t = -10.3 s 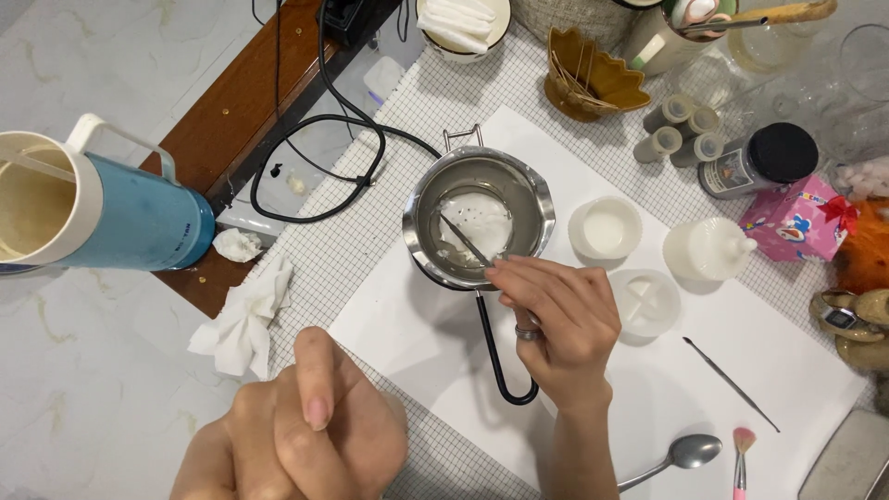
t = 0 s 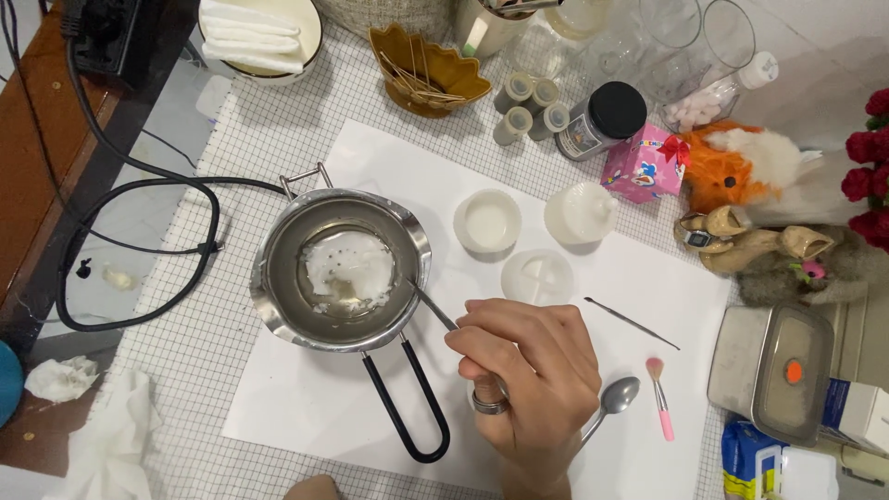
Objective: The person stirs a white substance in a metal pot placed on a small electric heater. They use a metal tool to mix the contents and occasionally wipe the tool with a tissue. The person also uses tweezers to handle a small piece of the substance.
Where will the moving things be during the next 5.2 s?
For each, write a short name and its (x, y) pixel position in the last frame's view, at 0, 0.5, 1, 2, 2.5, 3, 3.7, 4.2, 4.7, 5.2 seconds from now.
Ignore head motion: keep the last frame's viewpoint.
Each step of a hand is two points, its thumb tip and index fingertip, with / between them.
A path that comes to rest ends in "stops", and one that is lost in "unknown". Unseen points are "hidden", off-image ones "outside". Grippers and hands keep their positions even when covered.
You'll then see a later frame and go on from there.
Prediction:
long metal stirring tool: (447, 322) (445, 322) (435, 317) (487, 412) (494, 426) (512, 393) (529, 361) (526, 389) (521, 409) (472, 397)
large white tissue sheet: (111, 447) (111, 447) (111, 447) (111, 447) (111, 447) (111, 447) (111, 447) (111, 447) (107, 469) (113, 469)
right hand: (479, 351)/(452, 344) (475, 353)/(450, 342) (467, 327)/(448, 333) (525, 454)/(493, 406) (547, 486)/(514, 414) unknown

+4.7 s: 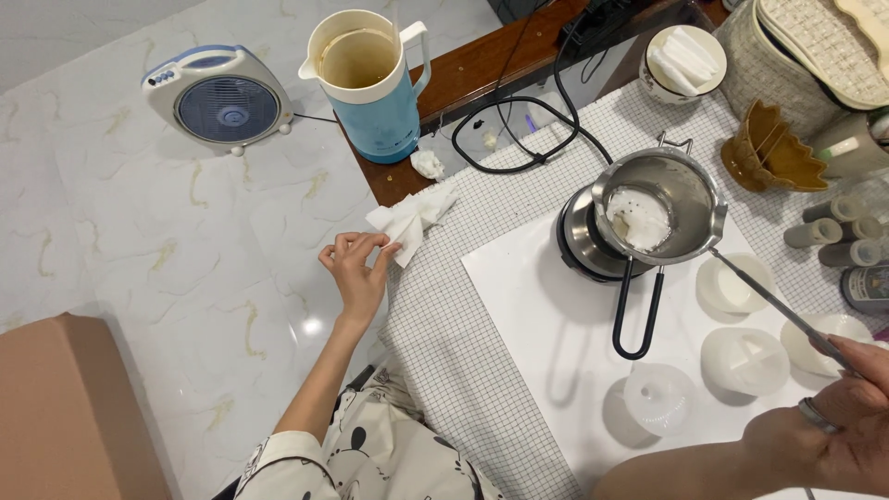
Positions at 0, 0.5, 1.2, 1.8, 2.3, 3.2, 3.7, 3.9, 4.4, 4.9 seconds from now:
long metal stirring tool: (796, 321) (776, 278) (741, 235) (829, 358) outside outside outside outside outside outside
large white tissue sheet: (411, 219) (411, 223) (424, 230) (426, 250) (504, 368) (523, 357) (523, 357) (523, 357) (523, 357) (519, 379)
left hand: (398, 243)/(392, 245) (385, 243)/(387, 249) (423, 251)/(415, 254) (433, 268)/(418, 276) (486, 346)/(474, 346) outside (672, 223)/(647, 224) (677, 209)/(649, 201) (565, 381)/(561, 376) (502, 337)/(495, 329)
right hand: (888, 388)/(841, 345) (843, 292)/(803, 277) (795, 238)/(770, 236) outside outside outside outside outside outside outside

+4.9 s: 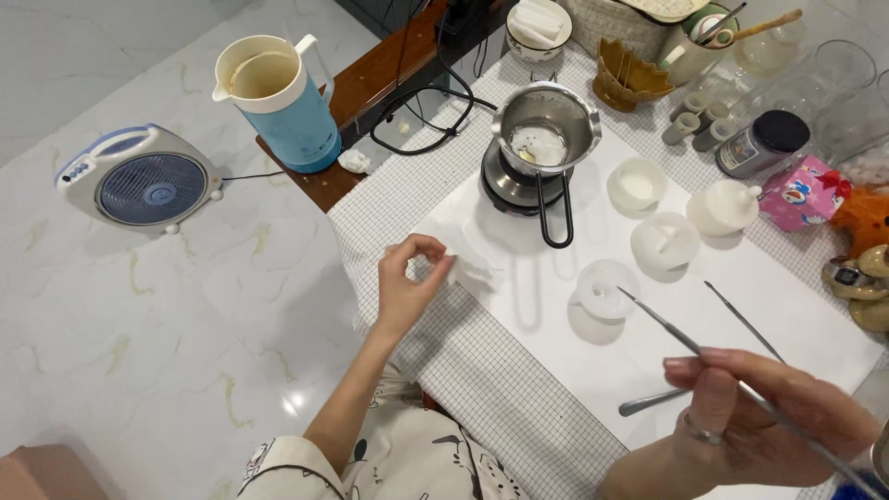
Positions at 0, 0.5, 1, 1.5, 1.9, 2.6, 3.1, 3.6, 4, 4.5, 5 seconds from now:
long metal stirring tool: (729, 379) (589, 440) (547, 416) (546, 426) (548, 437) (555, 450) (562, 460) (564, 470) stops
large white tissue sheet: (469, 274) (514, 394) (531, 394) (534, 387) (531, 393) (538, 400) (539, 407) (548, 409) (545, 417) (546, 427) (543, 424)
left hand: (451, 257)/(443, 252) (502, 383)/(495, 373) (498, 389)/(508, 380) (509, 397)/(508, 387) (510, 409)/(510, 397) (521, 423)/(514, 418) (532, 435)/(518, 434) (536, 445)/(522, 438) (531, 450)/(521, 442) (528, 445)/(522, 435) (530, 441)/(520, 437)
right hand: (722, 361)/(780, 387) (600, 483)/(593, 444) (549, 463)/(550, 470) (558, 470)/(557, 459) (557, 478)/(556, 476) (556, 494)/(567, 466) (566, 485)/(579, 472) outside/(577, 484) outside/(583, 478) (573, 497)/(572, 491) (573, 484)/(578, 482)

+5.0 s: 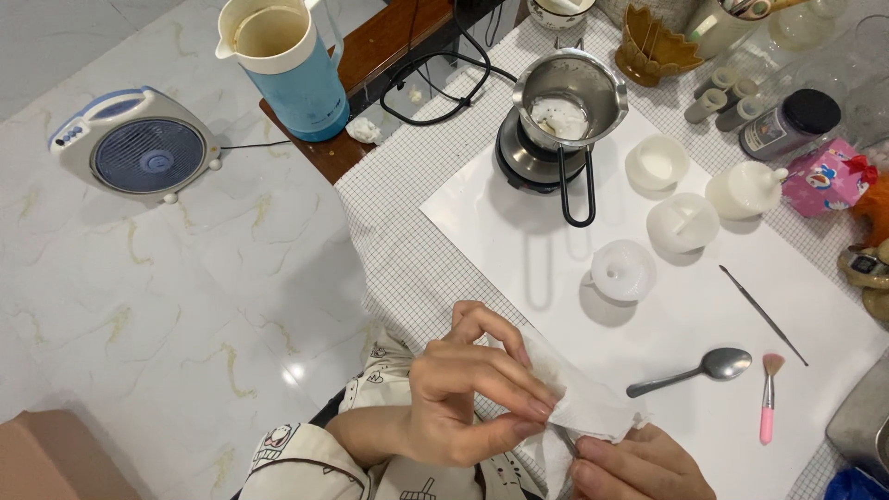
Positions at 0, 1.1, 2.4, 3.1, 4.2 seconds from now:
long metal stirring tool: (572, 447) (605, 389) (614, 396) (598, 407) (623, 402)
large white tissue sheet: (581, 406) (521, 305) (431, 156) stops
left hand: (549, 421)/(538, 416) (475, 264)/(473, 260) (528, 394)/(517, 375) (524, 408)/(525, 405) (556, 396)/(554, 395)
right hand: (580, 462)/(586, 461) (575, 391)/(578, 374) (525, 400)/(543, 389) (532, 421)/(537, 409) (556, 409)/(565, 397)

